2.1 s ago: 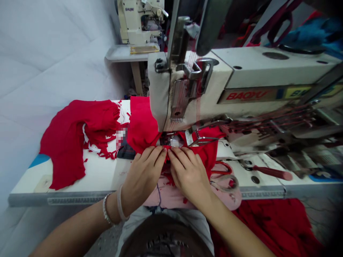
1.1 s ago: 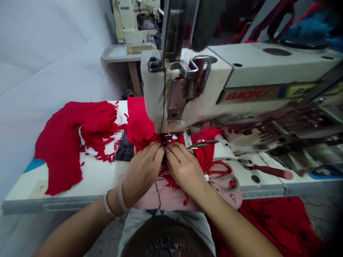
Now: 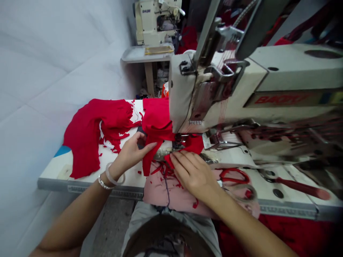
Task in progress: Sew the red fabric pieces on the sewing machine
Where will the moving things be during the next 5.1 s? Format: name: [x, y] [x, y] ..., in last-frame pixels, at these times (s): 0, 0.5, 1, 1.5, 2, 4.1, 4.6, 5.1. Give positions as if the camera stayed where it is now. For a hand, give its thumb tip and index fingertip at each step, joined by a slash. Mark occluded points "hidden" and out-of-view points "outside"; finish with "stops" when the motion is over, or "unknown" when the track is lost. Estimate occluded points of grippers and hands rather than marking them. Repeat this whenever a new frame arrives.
red fabric piece: [157, 132] [156, 129] [158, 130] [157, 131] [156, 130] [159, 116] hidden hidden
red fabric piece: [88, 128] [88, 128] [88, 128] [88, 128] [88, 128] [94, 116] [157, 98] [160, 119]
left hand: [155, 144]/[148, 144] [142, 142]/[137, 144] [165, 142]/[174, 140] [174, 162]/[179, 152] [174, 163]/[180, 151] [98, 101]/[100, 105] [166, 67]/[163, 74] [138, 123]/[147, 117]
right hand: [176, 165]/[169, 158] [191, 165]/[182, 154] [189, 165]/[184, 156] [186, 165]/[182, 153] [186, 163]/[182, 151] unknown

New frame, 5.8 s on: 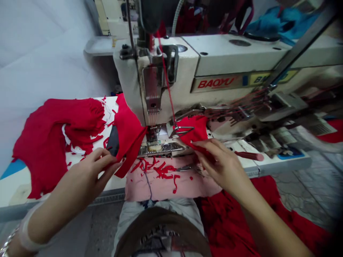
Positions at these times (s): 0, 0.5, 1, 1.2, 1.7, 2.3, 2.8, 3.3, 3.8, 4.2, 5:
red fabric piece: [130, 131] [119, 125] [119, 125] [120, 124] [122, 125] [123, 125] [124, 124] [125, 123] [124, 119] [121, 118] [125, 120]
left hand: [118, 165]/[115, 166] [100, 135]/[98, 133] [83, 119]/[95, 121] [140, 144]/[147, 140] [148, 147]/[150, 143] [147, 154]/[151, 144] [146, 153]/[152, 142] [146, 152]/[152, 145] [143, 149]/[144, 141] [93, 147]/[92, 146] [144, 154]/[150, 142]
right hand: [196, 154]/[190, 144] [232, 152]/[228, 148] [170, 153]/[165, 149] [160, 156]/[157, 149] [162, 155]/[155, 144] [159, 156]/[153, 145] [159, 153]/[153, 143] [158, 148]/[151, 143] [165, 153]/[158, 146] [223, 148]/[228, 150] [159, 151]/[155, 143]

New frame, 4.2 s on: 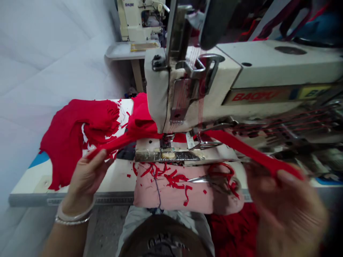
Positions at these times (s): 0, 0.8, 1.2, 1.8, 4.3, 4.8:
red fabric piece: [69, 131] [69, 131] [69, 131] [69, 131] [140, 109] [144, 117]
left hand: [110, 150]/[108, 148] [157, 160]/[164, 148] [160, 163]/[167, 150] [158, 160]/[165, 148] [127, 109]/[134, 104] [132, 121]/[135, 118]
right hand: [251, 165]/[256, 168] [174, 159]/[169, 150] [172, 162]/[168, 151] [171, 157]/[167, 147] unknown

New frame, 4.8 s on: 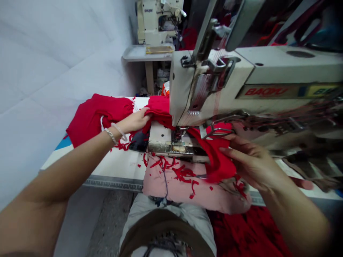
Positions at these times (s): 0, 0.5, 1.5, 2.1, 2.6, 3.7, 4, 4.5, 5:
red fabric piece: [161, 111] [161, 110] [160, 122] [155, 125] [156, 124] [156, 123] stops
right hand: [220, 148]/[218, 137] [205, 148]/[210, 142] [290, 172]/[276, 138] [184, 157]/[179, 144] [185, 156]/[178, 146] [184, 147]/[178, 141] [183, 146]/[178, 141] [186, 147]/[179, 140] [184, 148]/[178, 139]

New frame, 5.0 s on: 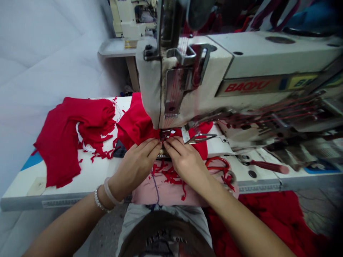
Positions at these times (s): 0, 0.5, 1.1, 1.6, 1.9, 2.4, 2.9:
left hand: [154, 153]/[162, 144] [136, 149]/[128, 147] [120, 160]/[114, 157] [163, 148]/[157, 143] [157, 156]/[160, 150] [157, 159]/[164, 147] [156, 155]/[163, 146]
right hand: [170, 151]/[163, 142] [204, 159]/[201, 160] [172, 160]/[165, 156] [177, 159]/[170, 151] [172, 157]/[168, 149] [169, 160]/[164, 150] [168, 154]/[164, 144]

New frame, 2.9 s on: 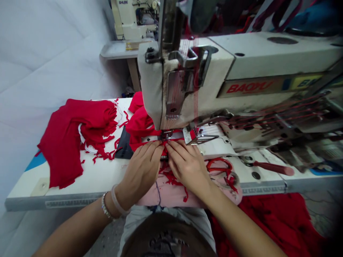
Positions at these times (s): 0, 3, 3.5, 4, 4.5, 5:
red fabric piece: [66, 132] [135, 115] [144, 134] [138, 140] [136, 137] [140, 132]
left hand: [158, 157]/[164, 148] [131, 109]/[137, 108] [148, 158]/[140, 158] [98, 142]/[95, 132] [74, 105]/[87, 101] [155, 160]/[161, 148]

